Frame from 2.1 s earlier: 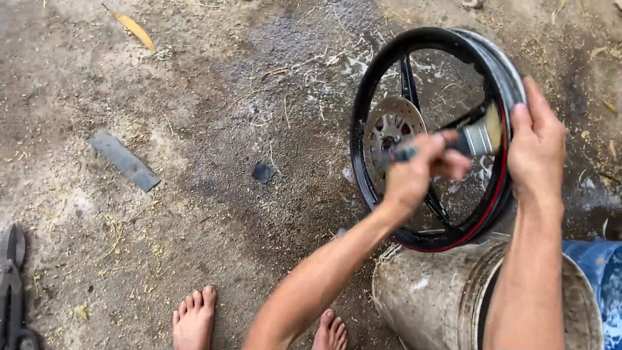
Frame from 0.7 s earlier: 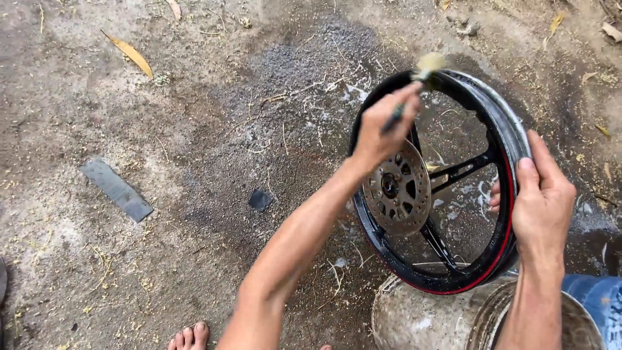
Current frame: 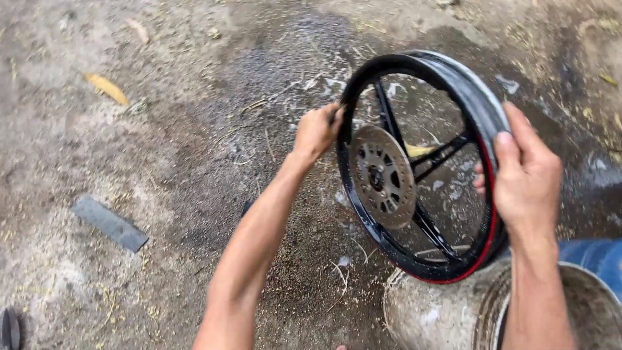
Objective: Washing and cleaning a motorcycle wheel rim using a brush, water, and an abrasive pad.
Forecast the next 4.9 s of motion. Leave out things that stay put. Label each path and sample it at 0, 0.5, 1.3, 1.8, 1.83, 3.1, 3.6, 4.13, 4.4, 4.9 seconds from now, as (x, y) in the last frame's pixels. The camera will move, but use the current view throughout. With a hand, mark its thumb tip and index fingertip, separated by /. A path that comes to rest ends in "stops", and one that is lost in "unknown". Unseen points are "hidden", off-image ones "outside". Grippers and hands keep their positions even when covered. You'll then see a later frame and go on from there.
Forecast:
black motorcycle wheel rim with brake disc: (424, 166) (410, 179) (428, 182) (434, 180) (433, 180) (422, 176) (430, 176) (432, 177) stops
paintbrush with dark handle: (335, 114) (365, 133) (384, 195) (394, 228) (388, 237) (374, 259) (367, 235) (371, 237) stops
left hand: (347, 109)/(350, 105) (382, 133)/(373, 151) (409, 184)/(405, 191) (399, 220)/(397, 221) (392, 230)/(392, 229) (384, 257)/(387, 245) (372, 231)/(373, 227) (372, 227)/(381, 215) (373, 232)/(384, 219) (376, 232)/(377, 224)
right hand: (503, 135)/(512, 102) (432, 147)/(448, 107) (484, 156)/(505, 126) (500, 167)/(511, 131) (500, 168)/(512, 131) (501, 161)/(473, 165) (505, 156)/(482, 149) (504, 150)/(489, 134) (504, 154)/(515, 124) (504, 160)/(524, 131)

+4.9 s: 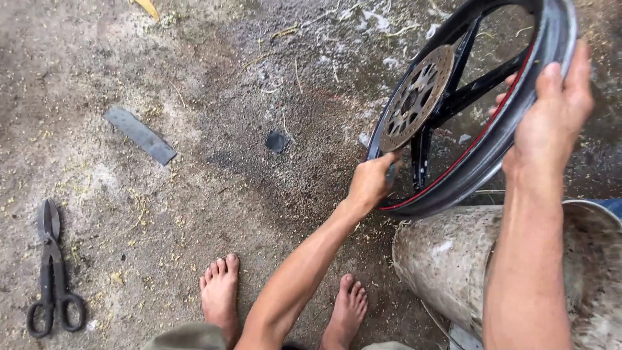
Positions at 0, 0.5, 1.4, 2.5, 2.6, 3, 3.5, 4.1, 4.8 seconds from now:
black motorcycle wheel rim with brake disc: (471, 102) (487, 96) (450, 85) (410, 118) (410, 118) (431, 118) (454, 135) stops
paintbrush with dark handle: (392, 171) (480, 97) (373, 153) (341, 169) (370, 151) hidden hidden hidden hidden
left hand: (400, 163)/(401, 156) (499, 101)/(478, 104) (448, 81)/(426, 92) (342, 171)/(352, 157) (369, 149)/(370, 152) (406, 133)/(413, 137) (442, 130)/(446, 134) (433, 143)/(430, 144) (431, 137)/(436, 143)
right hand: (558, 70)/(586, 44) (563, 264)/(553, 266) (564, 120)/(541, 105) (478, 35)/(475, 30) (475, 30)/(465, 25) (528, 40)/(501, 43) (560, 75)/(542, 72) (561, 74)/(516, 81) (567, 72)/(534, 79)

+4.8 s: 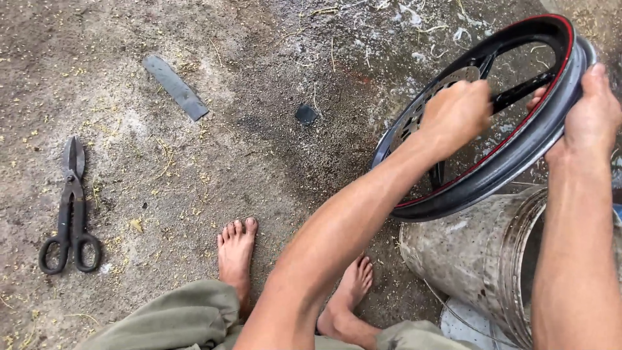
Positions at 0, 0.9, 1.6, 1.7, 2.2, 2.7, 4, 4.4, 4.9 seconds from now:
black motorcycle wheel rim with brake disc: (485, 118) (480, 115) (476, 108) (476, 106) (480, 121) (475, 117) (472, 107) (475, 100) (471, 106)
paintbrush with dark handle: hidden hidden (383, 168) (392, 164) (430, 163) (417, 157) (420, 154) (412, 153) (428, 146)
left hand: (467, 116)/(470, 122) (449, 132)/(452, 139) (391, 176)/(393, 168) (396, 175)/(396, 165) (437, 151)/(429, 154) (428, 148)/(420, 154) (426, 155)/(422, 154) (423, 156)/(420, 153) (436, 157)/(442, 144)
right hand: (599, 65)/(569, 70) (583, 77)/(565, 79) (432, 185)/(409, 180) (474, 164)/(439, 165) (563, 112)/(554, 108) (551, 112)/(562, 115) (600, 220)/(586, 222) (585, 197)/(572, 190) (604, 122)/(580, 111)

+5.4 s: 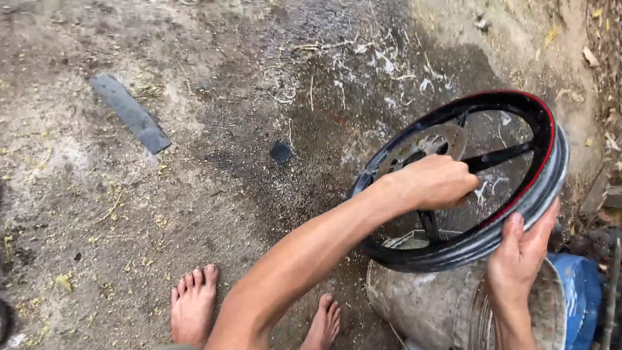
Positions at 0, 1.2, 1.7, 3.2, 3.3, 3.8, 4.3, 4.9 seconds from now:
paintbrush with dark handle: hidden (509, 146) (508, 145) (380, 222) (389, 228) (388, 221) (381, 218) (430, 206)
left hand: (472, 184)/(471, 183) (511, 147)/(514, 146) (509, 146)/(504, 158) (387, 227)/(383, 227) (397, 232)/(398, 224) (397, 224)/(387, 225) (390, 226)/(392, 216) (437, 213)/(444, 208)
right hand: (520, 212)/(556, 193) (521, 214)/(562, 196) (518, 216)/(558, 200) (468, 293)/(456, 299) (491, 287)/(483, 300) (504, 241)/(477, 236) (435, 256)/(416, 248) (493, 247)/(455, 242)

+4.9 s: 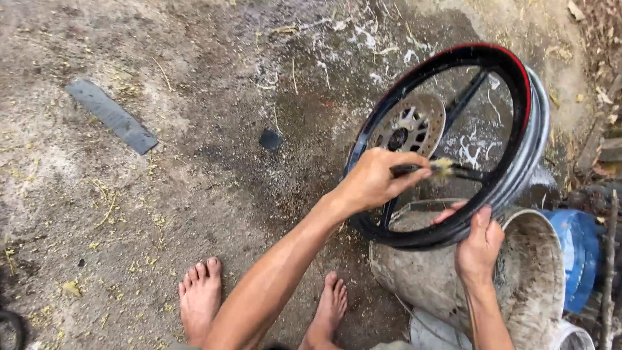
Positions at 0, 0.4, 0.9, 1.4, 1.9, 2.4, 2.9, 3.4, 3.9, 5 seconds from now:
black motorcycle wheel rim with brake disc: (447, 146) (445, 137) (448, 136) (445, 137) (445, 140) (455, 137) (458, 144) (465, 147) (413, 136) (458, 131)
paintbrush with dark handle: (422, 169) (447, 167) (444, 169) (446, 182) (445, 169) (379, 208) (387, 221) (343, 203) (401, 184) (402, 187)
left hand: (429, 174)/(436, 170) (439, 173)/(445, 167) (430, 175)/(438, 171) (436, 184)/(446, 180) (438, 169)/(448, 171) (379, 209)/(380, 214) (385, 216)/(390, 220) (346, 206)/(346, 207) (401, 205)/(399, 196) (412, 179)/(411, 171)
right hand: (488, 203)/(451, 203) (490, 199)/(455, 202) (493, 198)/(462, 199) (493, 199)/(461, 197) (504, 205)/(469, 201) (499, 200)/(475, 184) (496, 203)/(469, 186) (500, 204)/(471, 186) (382, 243)/(370, 233) (477, 186)/(445, 185)

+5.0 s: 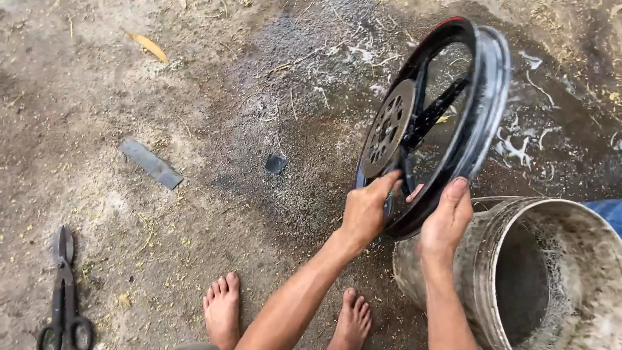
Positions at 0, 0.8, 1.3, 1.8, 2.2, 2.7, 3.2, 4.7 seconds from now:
black motorcycle wheel rim with brake disc: (432, 127) (437, 126) (412, 126) (415, 121) (428, 106) (430, 106) (418, 135) (451, 130)
paintbrush with dark handle: (392, 192) (370, 199) (343, 203) (379, 185) (390, 147) (396, 148) (372, 207) (343, 200)
left hand: (400, 183)/(399, 175) (383, 204)/(381, 196) (356, 213)/(361, 195) (380, 187)/(388, 175) (394, 153)/(399, 148) (403, 159)/(407, 151) (370, 205)/(378, 203) (350, 200)/(355, 193)
right hand: (464, 181)/(432, 185) (472, 223)/(486, 195) (547, 279)/(536, 280) (484, 170)/(452, 171) (470, 168)/(435, 172) (472, 166)/(443, 157) (506, 110)/(473, 123) (555, 102)/(522, 121)

